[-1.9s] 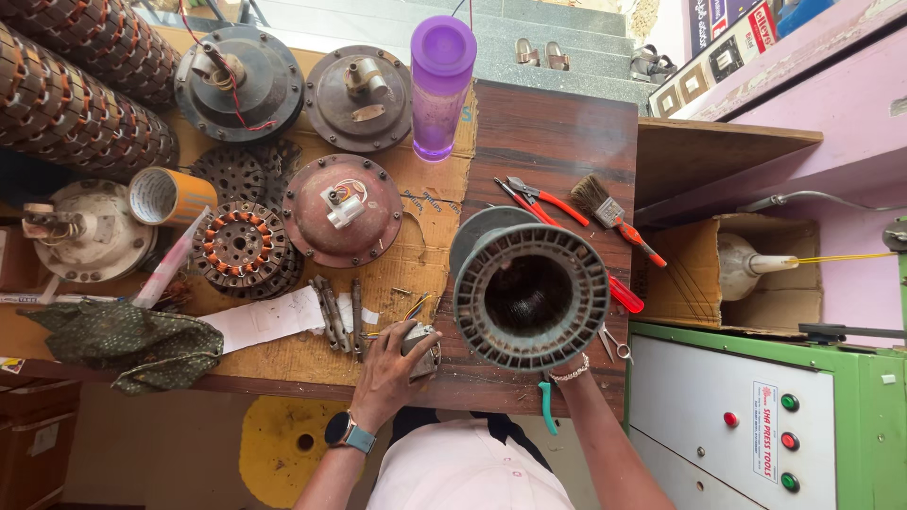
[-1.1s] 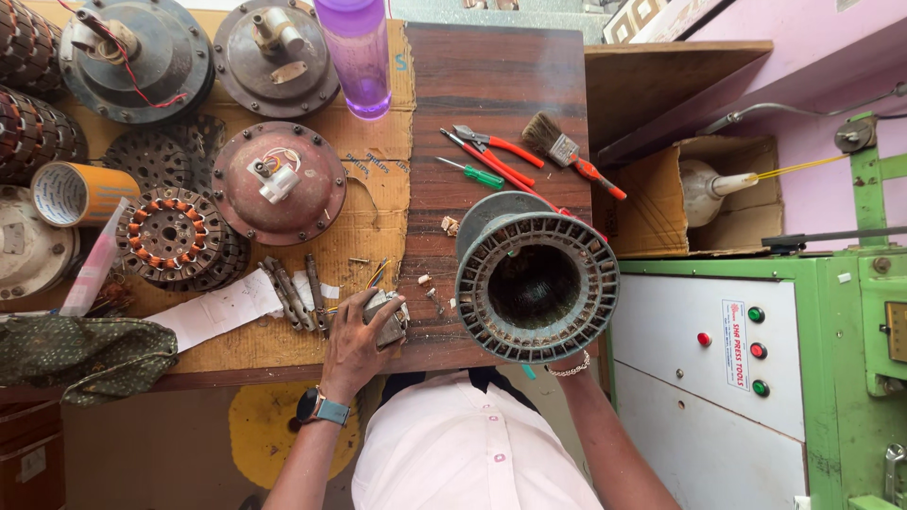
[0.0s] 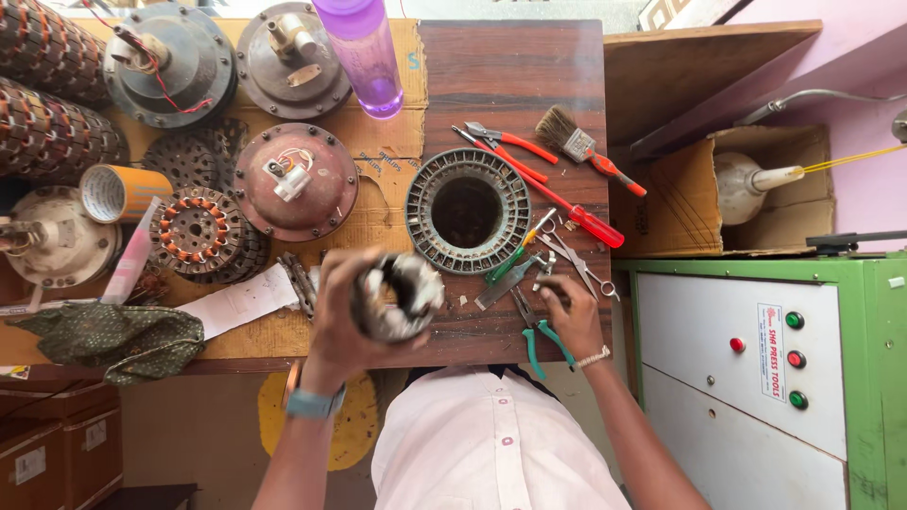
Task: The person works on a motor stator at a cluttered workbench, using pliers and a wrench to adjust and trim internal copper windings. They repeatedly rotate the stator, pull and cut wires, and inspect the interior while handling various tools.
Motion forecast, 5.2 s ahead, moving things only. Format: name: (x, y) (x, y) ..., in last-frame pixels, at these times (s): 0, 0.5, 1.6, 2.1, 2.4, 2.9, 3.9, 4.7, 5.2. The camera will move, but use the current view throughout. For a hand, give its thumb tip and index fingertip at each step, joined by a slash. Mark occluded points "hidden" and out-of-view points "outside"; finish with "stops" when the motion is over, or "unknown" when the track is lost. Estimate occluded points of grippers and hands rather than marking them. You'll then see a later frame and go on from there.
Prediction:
grey ribbed cylindrical motor housing: (468, 210) (468, 210) (474, 264) (485, 266) stops
steel stator with copper windings: (395, 297) (465, 231) (494, 275) (495, 284) (499, 283) (502, 274) (493, 278) (501, 273) (500, 268)
flat metal file with teal handle: (509, 282) (509, 282) (509, 282) (531, 288) (526, 293) (539, 303) (592, 290) (620, 297) (603, 314)
teal-handled pliers: (536, 331) (559, 298) (615, 299) (609, 301) stops
green and yellow screwdriver: (510, 259) (510, 259) (561, 269) stops
left hand: (428, 330)/(377, 258) (468, 277)/(475, 198) (504, 316)/(501, 239) (501, 330)/(513, 251) (504, 328)/(517, 246) (503, 328)/(505, 214) (496, 331)/(497, 214) (513, 317)/(496, 211) (506, 315)/(499, 214)
right hand: (539, 291)/(537, 280) (544, 331)/(539, 320) (553, 313)/(554, 289) (517, 322)/(518, 297) (520, 323)/(520, 303) (532, 333)/(540, 280) (587, 290)/(597, 287) (604, 311)/(596, 295) (591, 338)/(581, 318)

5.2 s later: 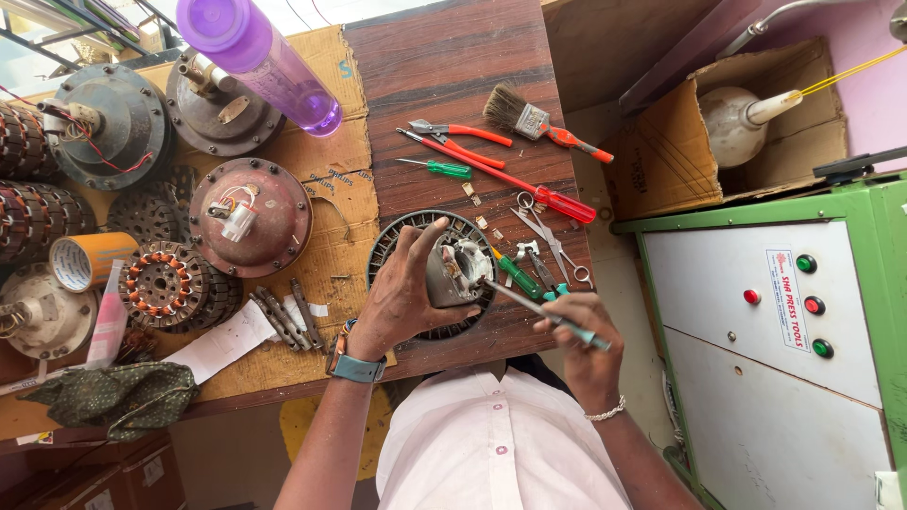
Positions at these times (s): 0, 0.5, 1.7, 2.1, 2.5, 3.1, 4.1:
steel stator with copper windings: (456, 272) (460, 266) (458, 270) (461, 265) (449, 284) (467, 285) (477, 278)
flat metal file with teal handle: (546, 315) (589, 290) (602, 258) (612, 257) (617, 257) (578, 323) (570, 329)
left hand: (475, 318)/(442, 218) (478, 318)/(444, 214) (470, 319)/(450, 218) (469, 307)/(457, 221) (472, 328)/(446, 266) (488, 331)/(472, 267) (499, 338)/(481, 228)
right hand: (559, 332)/(551, 310) (635, 298)/(644, 265) (627, 256)/(622, 247) (651, 246)/(627, 242) (629, 266)/(610, 271) (566, 327)/(583, 301) (590, 319)/(591, 301)

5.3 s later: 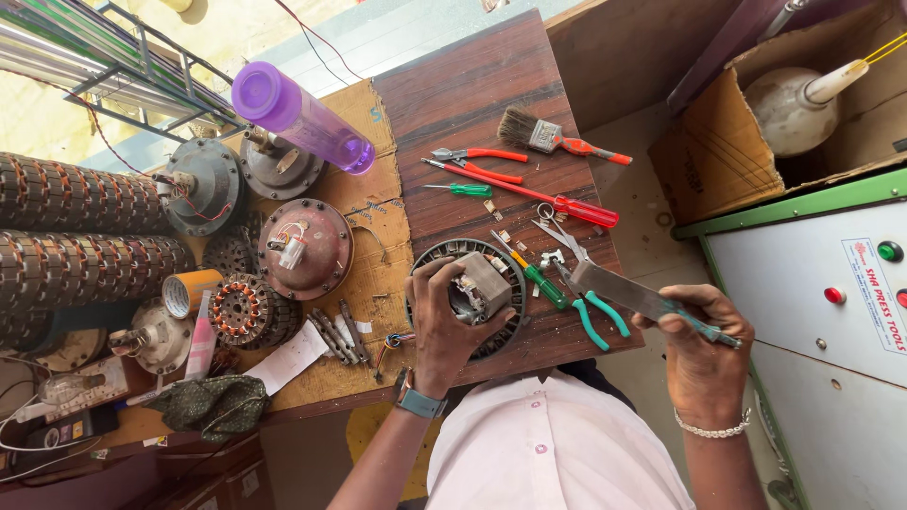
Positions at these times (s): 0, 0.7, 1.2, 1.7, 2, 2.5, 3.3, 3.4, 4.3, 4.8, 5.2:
grey ribbed cylindrical motor housing: (468, 296) (468, 296) (468, 296) (468, 296) (468, 296) (468, 296) (468, 296) (468, 296) (454, 295) (410, 278) (410, 278)
steel stator with copper windings: (479, 288) (481, 289) (481, 287) (488, 288) (488, 289) (482, 292) (464, 290) (457, 293) (438, 338) (446, 349) (455, 312)
flat metal file with teal handle: (652, 303) (605, 309) (502, 311) (572, 333) (579, 318) (514, 305) (569, 320) (564, 323) (507, 353) stops
left hand: (508, 312)/(460, 259) (519, 320)/(451, 255) (516, 323)/(438, 236) (518, 321)/(473, 254) (517, 321)/(471, 254) (516, 323)/(471, 254) (497, 332)/(455, 261) (493, 329)/(449, 262) (483, 379)/(391, 297) (492, 382)/(405, 341) (445, 393)/(424, 267)
right hand: (666, 319)/(667, 297) (664, 283)/(633, 289) (526, 306)/(543, 285) (554, 314)/(557, 297) (549, 293)/(549, 287) (521, 289)/(520, 285) (564, 318)/(580, 334) (551, 327)/(567, 329) (509, 314)/(509, 298) (492, 368)/(475, 303) (478, 352)/(504, 269)

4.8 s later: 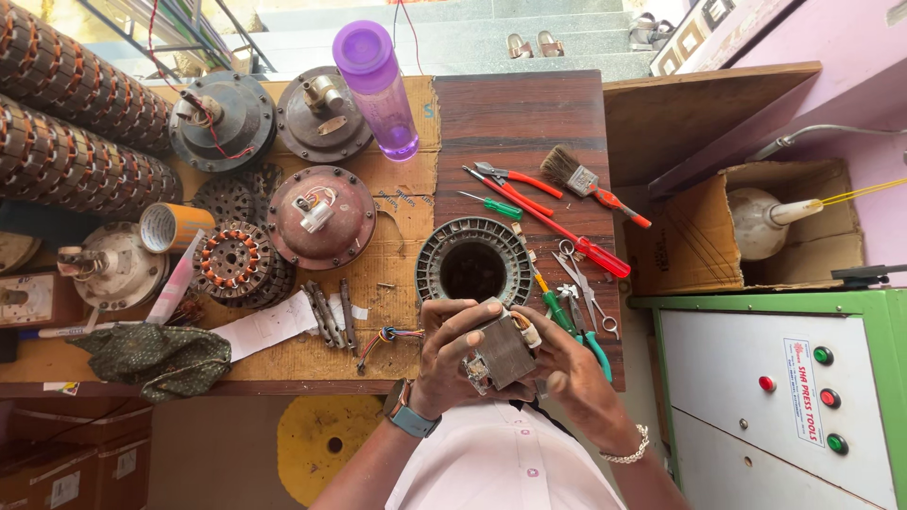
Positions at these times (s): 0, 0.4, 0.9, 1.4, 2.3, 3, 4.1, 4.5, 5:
steel stator with copper windings: (500, 351) (518, 318) (487, 322) (480, 307) (518, 350) (515, 345) (462, 337) (467, 309) (508, 311)
left hand: (530, 394)/(482, 333) (506, 393)/(502, 267) (503, 358)/(494, 287) (499, 335)/(479, 277) (537, 391)/(535, 319) (528, 389)/(533, 317) (464, 385)/(459, 297) (473, 355)/(454, 282) (491, 303)/(497, 280)
right hand: (560, 378)/(521, 315) (528, 361)/(563, 288) (551, 350)/(563, 314) (573, 379)/(568, 369) (562, 359)/(557, 337) (537, 370)/(532, 346) (705, 317)/(674, 325) (544, 352)/(533, 287) (552, 303)/(515, 285)

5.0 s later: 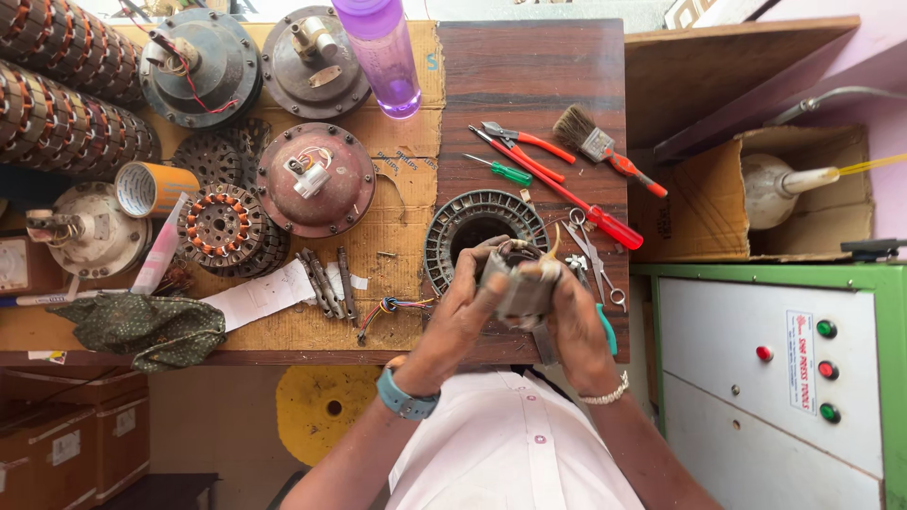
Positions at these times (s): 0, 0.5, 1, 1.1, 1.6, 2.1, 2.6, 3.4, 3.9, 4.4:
steel stator with copper windings: (520, 285) (543, 287) (549, 294) (546, 291) (553, 304) (576, 309) (602, 320) (623, 355) (649, 363) (650, 343)
left hand: (504, 278)/(508, 250) (526, 278)/(502, 229) (517, 310)/(513, 283) (513, 311)/(492, 298) (515, 335)/(499, 341) (543, 341)/(546, 291) (574, 338)/(576, 302) (586, 381)/(644, 337) (606, 394)/(630, 323) (573, 326)/(576, 310)
right hand: (570, 278)/(526, 256) (540, 303)/(553, 252) (510, 342)/(568, 255) (510, 345)/(569, 256) (531, 353)/(594, 248) (555, 372)/(628, 263) (564, 374)/(655, 282) (575, 402)/(663, 324) (585, 413)/(682, 351) (590, 383)/(689, 326)

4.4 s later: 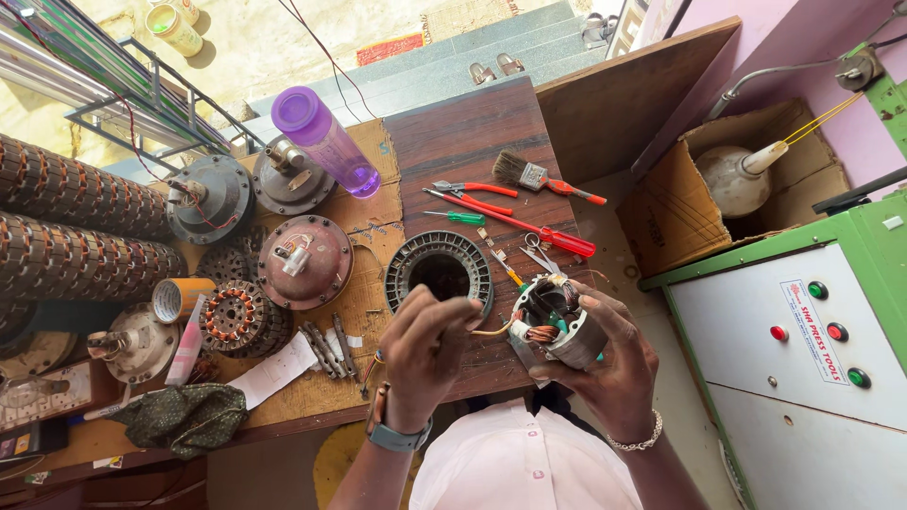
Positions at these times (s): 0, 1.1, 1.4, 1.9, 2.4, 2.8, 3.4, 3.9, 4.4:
steel stator with copper windings: (558, 323) (554, 332) (554, 327) (560, 319) (568, 324) (581, 311) (577, 308) (590, 313) (597, 317)
left hand: (489, 322)/(482, 306) (520, 360)/(511, 359) (529, 365)/(513, 359) (524, 346)/(514, 347) (534, 337)/(531, 315) (546, 349)/(539, 334) (542, 329)/(548, 288) (553, 337)/(556, 313) (563, 341)/(561, 318)
right hand: (529, 374)/(584, 300) (528, 385)/(596, 305) (533, 379)/(603, 292) (550, 367)/(621, 274) (553, 378)/(628, 283) (564, 363)/(644, 275) (565, 364)/(630, 273) (570, 367)/(639, 283) (578, 371)/(647, 292)

